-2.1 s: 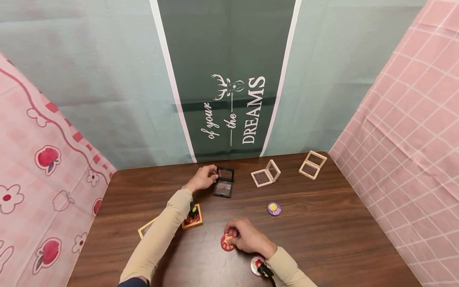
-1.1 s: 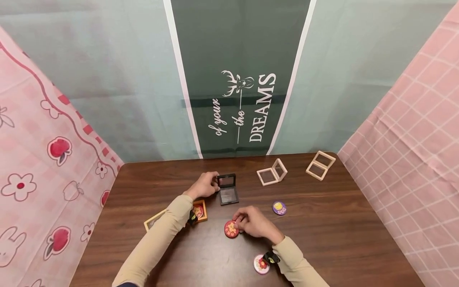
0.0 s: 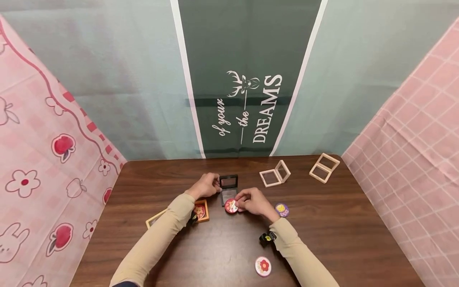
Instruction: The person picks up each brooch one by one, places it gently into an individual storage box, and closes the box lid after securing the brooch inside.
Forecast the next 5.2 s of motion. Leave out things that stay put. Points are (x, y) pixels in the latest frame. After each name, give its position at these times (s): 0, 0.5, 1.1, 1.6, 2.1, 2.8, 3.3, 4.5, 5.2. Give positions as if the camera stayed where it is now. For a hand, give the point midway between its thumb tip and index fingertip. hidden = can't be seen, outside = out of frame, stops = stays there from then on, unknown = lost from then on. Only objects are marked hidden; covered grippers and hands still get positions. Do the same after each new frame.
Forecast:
red round brooch with yellow flower: (232, 206) (230, 198) stops
left hand: (225, 190) (224, 190) (223, 191) (223, 190) (224, 190) (230, 185) (230, 179) (231, 185) (233, 192)
right hand: (240, 205) (240, 197) (240, 193) (241, 195) (241, 195) (241, 198) (240, 201) stops

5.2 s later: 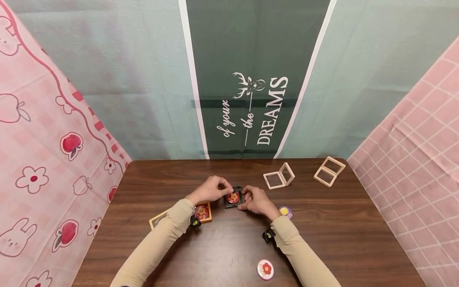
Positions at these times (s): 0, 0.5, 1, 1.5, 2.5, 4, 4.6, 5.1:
left hand: (236, 193) (237, 198) (237, 202) (237, 204) (235, 207) (253, 205) (272, 184) (282, 171)
right hand: (244, 203) (245, 203) (245, 203) (244, 201) (245, 200) (268, 209) (270, 241) (269, 258)

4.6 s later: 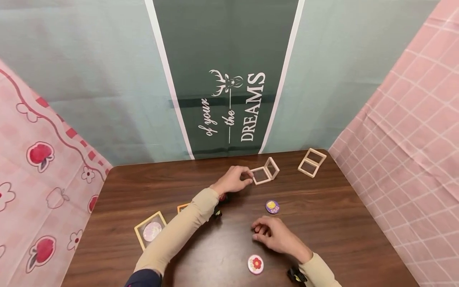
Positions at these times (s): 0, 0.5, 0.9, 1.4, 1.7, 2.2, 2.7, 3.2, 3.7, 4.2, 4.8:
white round brooch with red flower: (255, 264) (255, 264) (256, 265) (256, 265) (256, 266) (257, 265) (257, 264) (257, 264) (256, 264) (256, 263) (252, 252)
pale pink hinged storage box: (265, 172) (266, 172) (266, 172) (266, 172) (266, 172) (266, 173) (263, 175) (262, 179) (258, 180) (252, 183) (252, 193)
left hand: (257, 180) (267, 167) (269, 163) (271, 162) (271, 164) (272, 166) (269, 168) (264, 172) (258, 174) (251, 177) (250, 187)
right hand: (257, 237) (257, 254) (259, 260) (259, 264) (257, 265) (257, 266) (258, 267) (259, 267) (257, 268) (258, 263) (258, 251)

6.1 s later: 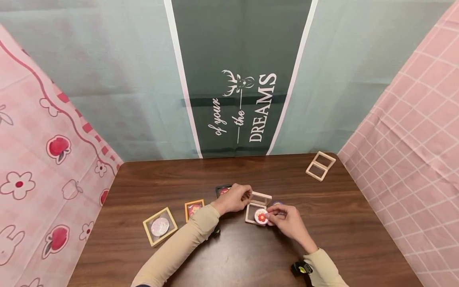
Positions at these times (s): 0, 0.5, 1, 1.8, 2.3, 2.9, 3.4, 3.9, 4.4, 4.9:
left hand: (256, 202) (254, 202) (255, 202) (255, 202) (261, 198) (260, 202) (260, 210) (260, 219) stops

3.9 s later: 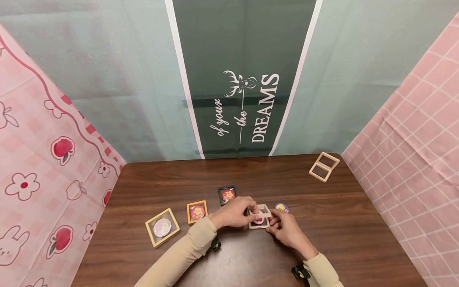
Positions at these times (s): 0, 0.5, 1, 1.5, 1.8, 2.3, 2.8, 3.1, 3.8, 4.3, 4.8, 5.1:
left hand: (263, 220) (262, 223) (263, 220) (263, 220) (262, 220) (263, 221) (263, 222) (263, 222) (279, 210) (288, 210) stops
right hand: (272, 224) (270, 222) (272, 221) (272, 221) (272, 221) (272, 222) (273, 222) (278, 223) (314, 207) (333, 184) (344, 170) (342, 168)

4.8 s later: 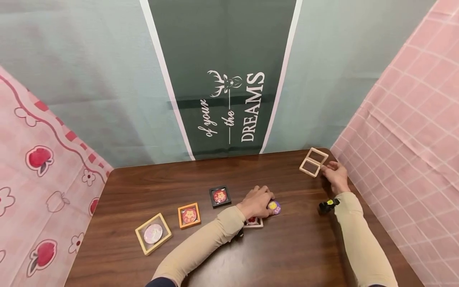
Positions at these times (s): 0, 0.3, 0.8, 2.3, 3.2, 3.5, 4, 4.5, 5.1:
cream hinged storage box: (313, 162) (314, 161) (311, 163) (302, 172) (292, 193) (290, 197) (286, 204) stops
right hand: (333, 165) (331, 163) (326, 162) (320, 171) (310, 192) (308, 196) (304, 203) (306, 196) (307, 197)

